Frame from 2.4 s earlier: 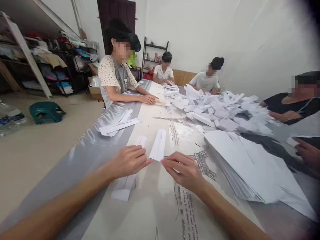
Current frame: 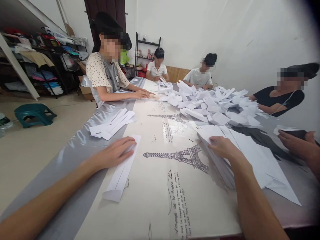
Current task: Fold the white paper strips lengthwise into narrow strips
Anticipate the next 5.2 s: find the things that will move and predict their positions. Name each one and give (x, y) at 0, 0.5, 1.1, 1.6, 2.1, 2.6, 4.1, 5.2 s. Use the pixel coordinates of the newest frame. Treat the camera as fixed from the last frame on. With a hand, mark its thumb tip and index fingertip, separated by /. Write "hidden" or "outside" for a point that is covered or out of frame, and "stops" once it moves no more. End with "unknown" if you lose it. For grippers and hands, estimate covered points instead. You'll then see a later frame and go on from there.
folded white strip with curled end: (123, 167) (123, 167) (123, 167) (130, 171) stops
white paper sheet folded lengthwise: hidden hidden (222, 149) (217, 126) (154, 157) (147, 155) (151, 135) (151, 136)

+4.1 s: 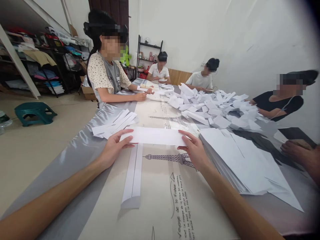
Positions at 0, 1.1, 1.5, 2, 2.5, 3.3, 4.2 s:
white paper sheet folded lengthwise: (154, 137) (154, 137) (155, 138) (153, 135) (153, 139) (154, 143) (154, 149)
left hand: (134, 136)/(134, 131) (132, 138)/(133, 134) (132, 138)/(133, 135) (132, 138)/(132, 129) (129, 136)/(130, 131) (132, 137)/(130, 138) (131, 152)/(146, 151)
right hand: (183, 135)/(179, 131) (180, 138)/(177, 135) (181, 138)/(179, 136) (180, 142)/(178, 139) (179, 143)/(177, 141) (180, 141)/(177, 141) (166, 159)/(149, 151)

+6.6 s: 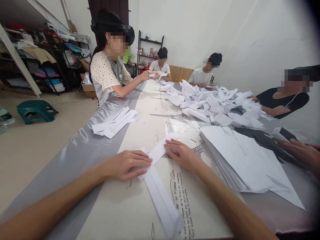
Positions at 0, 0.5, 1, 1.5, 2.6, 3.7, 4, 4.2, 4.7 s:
folded white strip with curled end: (158, 190) (175, 193) (177, 191) (178, 189) (180, 191) (145, 186) (140, 182) (140, 183) (144, 177)
white paper sheet folded lengthwise: (157, 154) (161, 161) (161, 160) (162, 159) (164, 159) (171, 174) (171, 180) (171, 180) (167, 167)
left hand: (144, 172)/(154, 166) (153, 180)/(162, 162) (152, 190)/(162, 175) (150, 190)/(159, 186) (148, 170)/(162, 166) (138, 156)/(150, 153) (135, 154)/(150, 150) (134, 154)/(150, 149) (139, 152)/(147, 147)
right hand: (168, 151)/(163, 147) (166, 150)/(162, 144) (165, 150)/(161, 144) (168, 146)/(163, 142) (170, 144)/(165, 140) (163, 153)/(158, 150) (159, 159)/(153, 154) (159, 160)/(152, 155) (160, 157)/(159, 151)

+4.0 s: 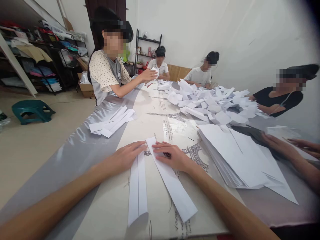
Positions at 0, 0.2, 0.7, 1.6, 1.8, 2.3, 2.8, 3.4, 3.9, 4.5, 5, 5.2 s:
folded white strip with curled end: (138, 181) (138, 181) (142, 176) (151, 173) (150, 173) (150, 173) (150, 173) (150, 173) (150, 173) (143, 163) (143, 164) (151, 172)
white paper sheet folded lengthwise: (169, 178) (169, 179) (165, 165) (166, 166) stops
left hand: (133, 153)/(148, 149) (132, 153)/(148, 148) (137, 151)/(145, 147) (143, 158)/(149, 149) (143, 158)/(149, 149) (143, 158)/(150, 150) (144, 158)/(149, 149) (143, 158)/(151, 150) (160, 192)/(169, 179) (165, 207)/(172, 187) (163, 199)/(171, 182) (150, 164)/(154, 163)
right hand: (157, 158)/(151, 153) (156, 159)/(150, 154) (158, 156)/(157, 150) (160, 156)/(156, 148) (162, 156)/(157, 148) (157, 161)/(149, 151) (158, 152)/(148, 152) (159, 155)/(150, 146) (161, 153)/(150, 154) (161, 154)/(150, 145) (154, 159)/(145, 148) (153, 159)/(146, 147)

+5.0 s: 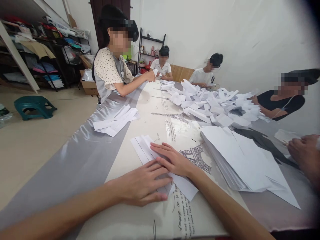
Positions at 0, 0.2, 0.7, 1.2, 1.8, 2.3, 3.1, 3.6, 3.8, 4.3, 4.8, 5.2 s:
folded white strip with curled end: (147, 163) (155, 172) (154, 170) (154, 171) (154, 171) (154, 170) (155, 170) (152, 168) (147, 170) (146, 167) stops
white paper sheet folded lengthwise: (167, 167) (167, 167) (167, 167) (167, 167) (167, 167) (167, 167) (167, 166) (166, 166) (166, 166) (162, 164) (160, 164) (159, 163)
left hand: (168, 198)/(175, 182) (154, 163)/(157, 162) (149, 153)/(150, 151) (148, 154)/(151, 143) (148, 153)/(151, 142) (149, 153)/(151, 142) (147, 152)/(152, 146) (145, 151)/(153, 145) (144, 152)/(153, 146) (147, 153)/(150, 145) (154, 159)/(151, 144) (156, 164)/(151, 142)
right hand: (158, 159)/(149, 147) (157, 158)/(150, 146) (154, 159)/(147, 145) (153, 159)/(146, 145) (153, 159)/(147, 146) (156, 154)/(148, 149) (159, 159)/(151, 154) (160, 163)/(152, 149) (160, 163)/(152, 147) (160, 166)/(152, 157) (159, 172)/(151, 158) (159, 174)/(150, 155)

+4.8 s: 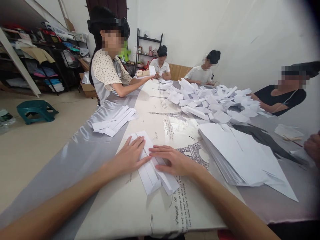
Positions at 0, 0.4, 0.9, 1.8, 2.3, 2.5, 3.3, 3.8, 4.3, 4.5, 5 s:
white paper sheet folded lengthwise: (157, 161) (156, 161) (153, 158) stops
left hand: (152, 157)/(148, 143) (153, 162)/(149, 141) (151, 157)/(144, 140) (153, 162)/(147, 144) (156, 167)/(147, 144) (157, 170)/(148, 144) stops
right hand: (157, 169)/(148, 156) (157, 171)/(148, 153) (158, 172)/(151, 164) (159, 180)/(149, 159) (162, 189)/(148, 160) (162, 191)/(148, 160) (155, 165)/(148, 152) (162, 177)/(153, 144) (166, 185)/(153, 147) (166, 185)/(151, 157) (165, 182)/(156, 171)

